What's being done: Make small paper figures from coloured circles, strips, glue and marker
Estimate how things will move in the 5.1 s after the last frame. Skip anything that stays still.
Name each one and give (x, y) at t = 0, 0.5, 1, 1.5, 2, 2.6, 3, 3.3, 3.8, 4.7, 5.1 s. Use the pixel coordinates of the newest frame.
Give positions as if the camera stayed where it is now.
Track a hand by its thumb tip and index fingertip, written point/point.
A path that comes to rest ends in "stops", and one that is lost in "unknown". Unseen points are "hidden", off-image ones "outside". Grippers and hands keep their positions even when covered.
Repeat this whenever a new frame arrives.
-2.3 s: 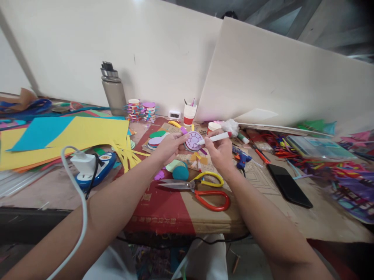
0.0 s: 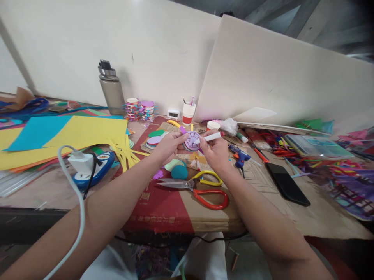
white marker with red end: (210, 138) (211, 137) (210, 137) (210, 137) (217, 136) (214, 136) (213, 137) (213, 136) (213, 136) (219, 133) (214, 135)
left hand: (191, 135)/(194, 138) (191, 135)/(195, 138) (194, 136)/(195, 139) (194, 136)/(196, 140) (193, 136)/(195, 138) (195, 137)/(197, 140) (195, 136)/(197, 140) (195, 137)/(196, 140) (194, 137)/(196, 140) (187, 130)/(188, 133) (187, 130)/(191, 134)
right hand: (201, 139)/(202, 141) (201, 139)/(202, 140) (201, 139)/(200, 142) (200, 139)/(200, 142) (206, 135)/(207, 137) (203, 136)/(204, 139) (203, 137)/(204, 139) (202, 137)/(203, 140) (203, 137)/(203, 140) (210, 130)/(210, 132) (204, 133)/(205, 134)

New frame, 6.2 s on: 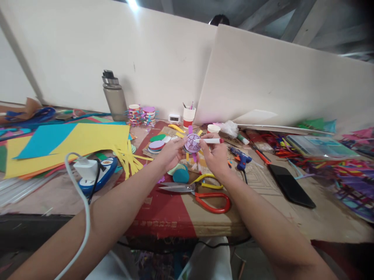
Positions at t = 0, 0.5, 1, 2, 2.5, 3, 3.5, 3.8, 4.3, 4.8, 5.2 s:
purple paper turtle figure: (192, 143) (193, 142) (193, 143) (192, 142) (193, 142) (193, 142) (193, 143) (194, 144) (187, 140) (182, 137) (180, 137)
left hand: (189, 137)/(191, 142) (189, 137)/(192, 141) (189, 137)/(192, 142) (188, 137)/(192, 141) (189, 137)/(191, 141) (189, 137)/(192, 141) (190, 138)/(194, 143) (190, 138)/(194, 142) (183, 142)/(182, 140) (177, 144)/(173, 139) (175, 143)/(171, 137)

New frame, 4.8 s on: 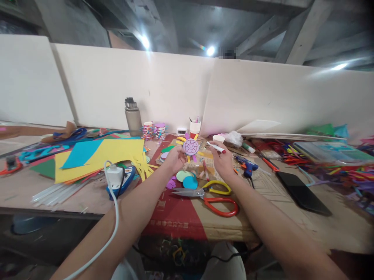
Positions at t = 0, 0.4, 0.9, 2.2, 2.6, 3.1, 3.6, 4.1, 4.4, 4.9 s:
purple paper turtle figure: (191, 146) (189, 147) (190, 147) (202, 148) (199, 149) (193, 149) (172, 134) (164, 121) (161, 119) (161, 122)
white marker with red end: (217, 148) (215, 150) (215, 150) (219, 152) (214, 154) (209, 154) (210, 155) (210, 153) (209, 155) (208, 157)
left hand: (186, 152)/(183, 148) (184, 152)/(181, 147) (185, 152)/(181, 148) (203, 155)/(195, 146) (204, 159)/(196, 147) (198, 155)/(191, 145) (179, 139)/(171, 133) (168, 125)/(161, 122) (164, 124)/(156, 121) (163, 127)/(157, 125)
right hand: (212, 146)/(208, 144) (211, 148)/(207, 145) (209, 148)/(205, 148) (206, 146)/(209, 151) (201, 149)/(204, 154) (199, 151)/(200, 153) (201, 152)/(200, 151) (202, 151)/(200, 152) (200, 154)/(198, 154) (199, 156)/(197, 156)

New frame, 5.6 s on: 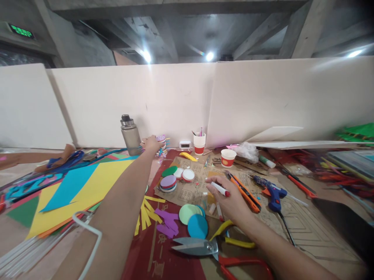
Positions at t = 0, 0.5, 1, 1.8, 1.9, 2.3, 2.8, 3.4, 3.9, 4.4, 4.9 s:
white marker with red end: (219, 188) (220, 186) (220, 180) (227, 189) (227, 189) (210, 185) (201, 176) (208, 181) (212, 182) (212, 181) (211, 184)
right hand: (208, 185)/(205, 184) (209, 184)/(207, 182) (216, 185)/(212, 173) (223, 183)/(220, 179) (225, 180)/(219, 175) (211, 187)/(214, 182) (218, 209)/(211, 211) (226, 168)/(225, 165) (222, 171)/(221, 168) (217, 176)/(219, 174) (215, 177)/(218, 174)

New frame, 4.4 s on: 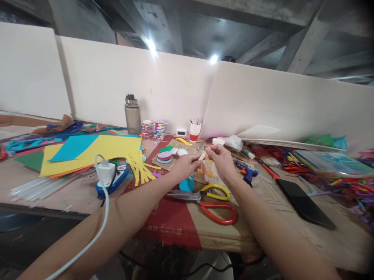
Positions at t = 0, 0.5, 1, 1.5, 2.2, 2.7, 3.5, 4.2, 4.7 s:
purple-topped paper discs: (164, 156) (164, 156) (164, 156) (164, 156) (164, 156) (164, 156) (164, 156) (168, 152) (194, 154)
left hand: (202, 162)/(203, 168) (204, 164)/(204, 162) (208, 163)/(204, 159) (205, 162)/(205, 163) (208, 161)/(204, 159) (182, 140)/(182, 143) (175, 147)/(167, 147) (171, 160)/(166, 147) (196, 163)/(197, 146)
right hand: (206, 149)/(207, 150) (204, 149)/(207, 150) (209, 145)/(205, 149) (209, 147)/(208, 148) (204, 149)/(202, 148) (212, 163)/(213, 158) (198, 165)/(196, 160) (197, 165)/(196, 161) (196, 159)/(195, 147)

